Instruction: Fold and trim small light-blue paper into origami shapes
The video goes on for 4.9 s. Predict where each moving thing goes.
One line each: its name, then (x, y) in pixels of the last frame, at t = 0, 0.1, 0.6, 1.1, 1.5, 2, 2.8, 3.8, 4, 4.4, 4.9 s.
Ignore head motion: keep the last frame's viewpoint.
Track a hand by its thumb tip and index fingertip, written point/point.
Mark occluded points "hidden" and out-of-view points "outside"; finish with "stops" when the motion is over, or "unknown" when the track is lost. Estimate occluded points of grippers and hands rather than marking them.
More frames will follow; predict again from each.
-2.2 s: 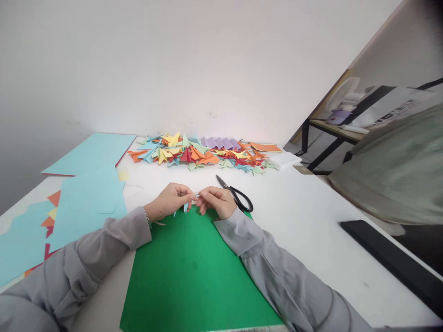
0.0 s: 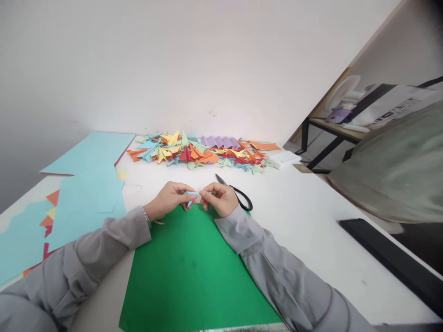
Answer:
left hand: (198, 197)/(197, 199) (199, 198)/(197, 201) (199, 199)/(199, 201) (197, 194)/(196, 196) (196, 193)/(194, 195) (196, 193)/(193, 194) (193, 192)/(191, 192) (196, 194)/(193, 195) (195, 192)/(193, 193) (196, 194)/(194, 196) (197, 195)/(197, 196)

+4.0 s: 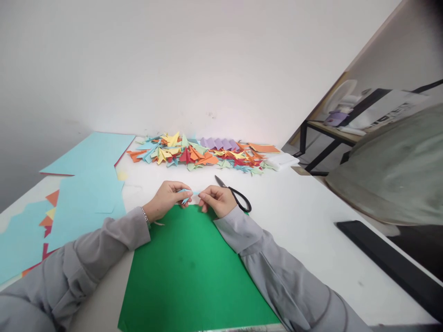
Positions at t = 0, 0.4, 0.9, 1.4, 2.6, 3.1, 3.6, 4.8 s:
left hand: (195, 193)/(192, 194) (196, 195)/(194, 197) (197, 196)/(196, 197) (196, 195)/(196, 196) (197, 195)/(194, 200) (197, 202)/(198, 193) (198, 204)/(200, 194) (197, 206)/(199, 186)

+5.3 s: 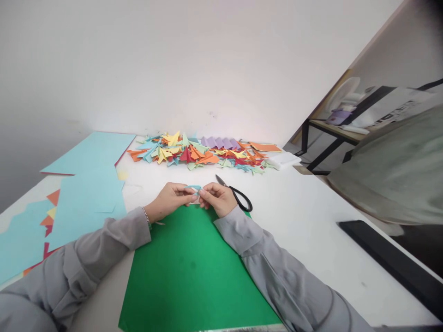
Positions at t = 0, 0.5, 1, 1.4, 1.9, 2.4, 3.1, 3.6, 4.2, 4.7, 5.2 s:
left hand: (200, 199)/(198, 198) (196, 198)/(196, 194) (198, 198)/(195, 200) (195, 190)/(196, 195) (198, 199)/(197, 199) (200, 201)/(199, 195) (196, 195)/(195, 194) stops
right hand: (198, 191)/(201, 194) (193, 200)/(198, 204) (193, 201)/(200, 207) (192, 201)/(204, 209) (197, 191)/(198, 205) (194, 196)/(201, 199) (202, 192)/(205, 190) (201, 192)/(206, 191) (199, 195)/(200, 195) (203, 196)/(197, 200) (211, 187)/(209, 186)

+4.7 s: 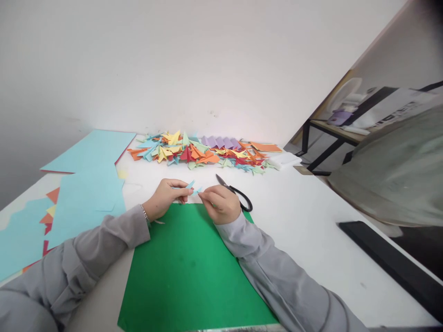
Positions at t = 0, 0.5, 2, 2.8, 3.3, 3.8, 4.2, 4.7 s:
right hand: (203, 195)/(197, 200) (211, 187)/(209, 185) (195, 197)/(199, 197) (199, 191)/(199, 192) (198, 190)/(203, 193) (202, 188)/(206, 181) (197, 194)/(197, 189) (200, 192)/(196, 190)

